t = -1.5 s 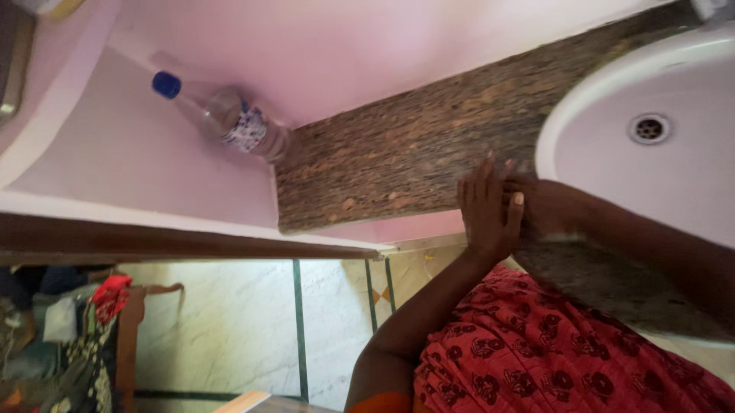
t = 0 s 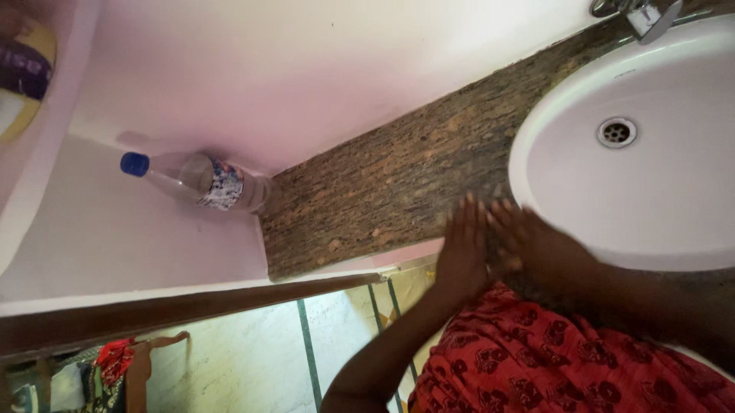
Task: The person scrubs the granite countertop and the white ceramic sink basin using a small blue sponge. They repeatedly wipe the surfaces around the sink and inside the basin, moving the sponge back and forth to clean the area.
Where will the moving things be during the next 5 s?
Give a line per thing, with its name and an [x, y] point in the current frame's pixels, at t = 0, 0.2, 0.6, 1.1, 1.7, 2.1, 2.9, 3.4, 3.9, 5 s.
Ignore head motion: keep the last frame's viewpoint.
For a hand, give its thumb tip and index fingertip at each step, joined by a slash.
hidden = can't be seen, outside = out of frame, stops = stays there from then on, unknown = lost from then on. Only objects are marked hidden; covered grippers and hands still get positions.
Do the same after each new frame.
small blue sponge: hidden hidden hidden hidden hidden hidden hidden [496, 185] [537, 126] outside
left hand: [519, 259]/[477, 200] [516, 250]/[473, 189] [519, 145]/[485, 96] [526, 110]/[506, 73] [416, 177]/[392, 149] [443, 183]/[418, 153] [532, 260]/[504, 211] [519, 157]/[507, 130] [549, 117]/[540, 87] [527, 119]/[574, 84]
right hand: [504, 265]/[492, 214] [491, 260]/[477, 205] [500, 140]/[492, 102] [514, 103]/[515, 67] [402, 181]/[394, 151] [433, 185]/[418, 156] [516, 255]/[505, 214] [509, 218]/[489, 188] [537, 148]/[521, 126] outside

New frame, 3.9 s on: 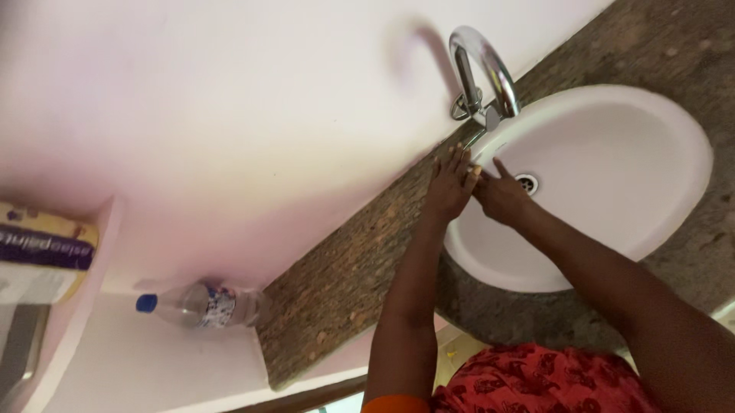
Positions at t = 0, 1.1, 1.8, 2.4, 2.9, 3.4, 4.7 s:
small blue sponge: [479, 178] [700, 153] [486, 282] [653, 308] [685, 253] hidden [621, 286]
left hand: [477, 171]/[466, 149] [465, 176]/[488, 142] [465, 182]/[487, 143] [591, 292]/[608, 267] [598, 288]/[619, 261] [583, 287]/[593, 263] [609, 348]/[618, 277]
right hand: [485, 195]/[466, 181] [686, 184]/[707, 158] [482, 296]/[494, 309] [612, 341]/[654, 324] [646, 250]/[711, 229] [587, 300]/[627, 263] [614, 313]/[641, 278]

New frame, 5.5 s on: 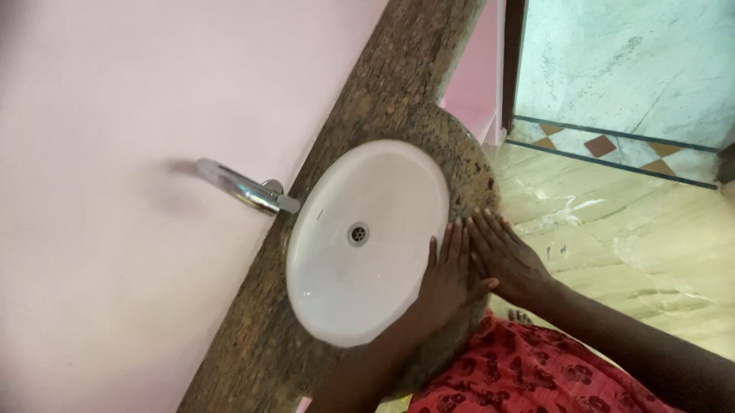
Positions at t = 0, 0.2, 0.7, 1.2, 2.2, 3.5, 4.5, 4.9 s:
small blue sponge: [472, 225] [460, 171] [462, 149] [469, 190] hidden hidden hidden hidden
left hand: [495, 280]/[463, 228] [490, 218]/[458, 185] [493, 185]/[458, 155] [504, 234]/[467, 198] [473, 148]/[433, 128] [416, 99]/[383, 92] [458, 128]/[423, 120] [440, 113]/[404, 105]
right hand: [470, 257]/[470, 217] [469, 202]/[462, 170] [473, 173]/[463, 143] [480, 220]/[471, 185] [449, 157]/[429, 128] [398, 105]/[385, 89] [437, 136]/[420, 114] [419, 121]/[405, 101]

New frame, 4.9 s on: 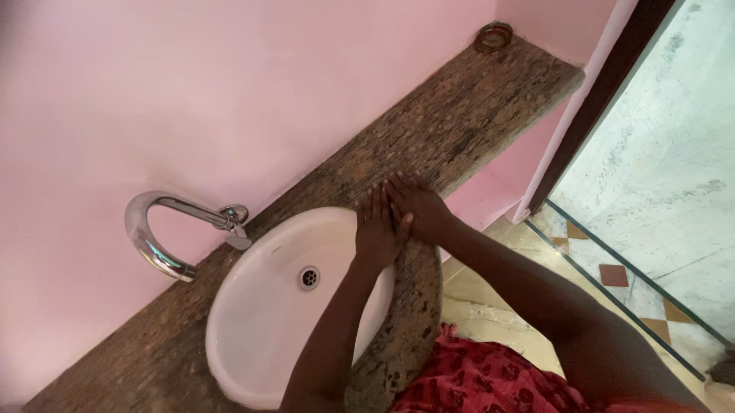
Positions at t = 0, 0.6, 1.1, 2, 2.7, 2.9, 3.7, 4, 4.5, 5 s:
left hand: [412, 217]/[384, 188] [438, 251]/[397, 213] [404, 174]/[369, 151] [384, 186]/[344, 168] [356, 176]/[322, 164] [369, 185]/[335, 172] [431, 218]/[388, 187] [424, 178]/[396, 153] [409, 169]/[374, 148] [405, 167]/[372, 151]
right hand: [392, 210]/[388, 182] [413, 240]/[404, 207] [384, 170]/[376, 145] [359, 186]/[348, 162] [339, 181]/[327, 158] [351, 187]/[337, 163] [402, 209]/[393, 182] [449, 134]/[463, 103] [419, 133]/[423, 100] [462, 69]/[477, 45]

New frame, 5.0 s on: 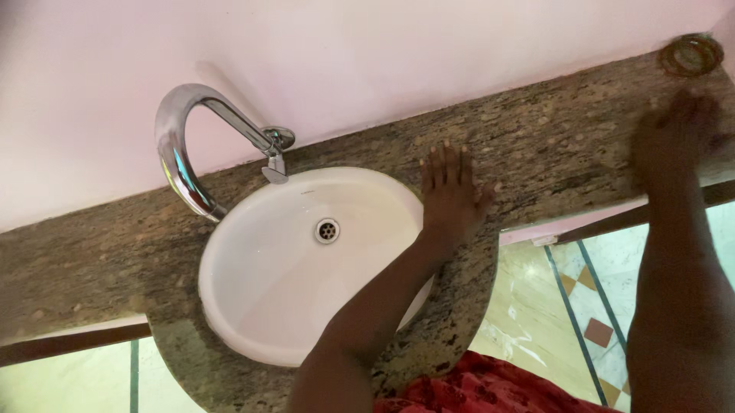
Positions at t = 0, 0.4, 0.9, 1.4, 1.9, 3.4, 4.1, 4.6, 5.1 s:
left hand: [492, 185]/[461, 148] [474, 178]/[448, 145] [479, 166]/[462, 130] [467, 183]/[465, 156] [454, 249]/[452, 215] [239, 337]/[240, 325] [217, 263]/[224, 236] [196, 229]/[207, 207] [224, 240]/[206, 210]
right hand: [613, 96]/[646, 74] [459, 127]/[477, 90] [571, 118]/[611, 97] [474, 177]/[498, 145] [452, 238]/[453, 202] [304, 345]/[310, 309] [233, 274]/[230, 249] [212, 260]/[203, 229] [236, 237]/[221, 212]

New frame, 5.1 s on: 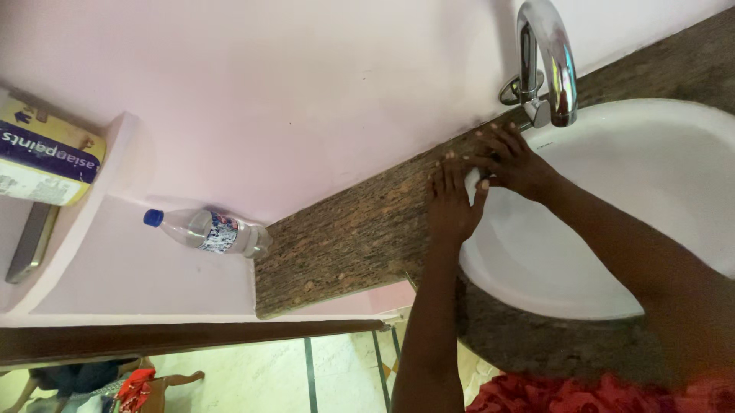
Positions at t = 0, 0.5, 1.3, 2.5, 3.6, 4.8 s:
small blue sponge: [486, 171] [538, 178] [496, 150] [592, 232] [501, 209] hidden
left hand: [486, 184]/[454, 161] [487, 184]/[457, 158] [468, 177]/[456, 153] [503, 191]/[479, 161] [499, 189]/[482, 159] outside/[724, 213]
right hand: [483, 187]/[473, 159] [541, 152]/[539, 143] [482, 169]/[509, 145] [581, 267]/[584, 243] [495, 238]/[497, 207] outside/[726, 196]

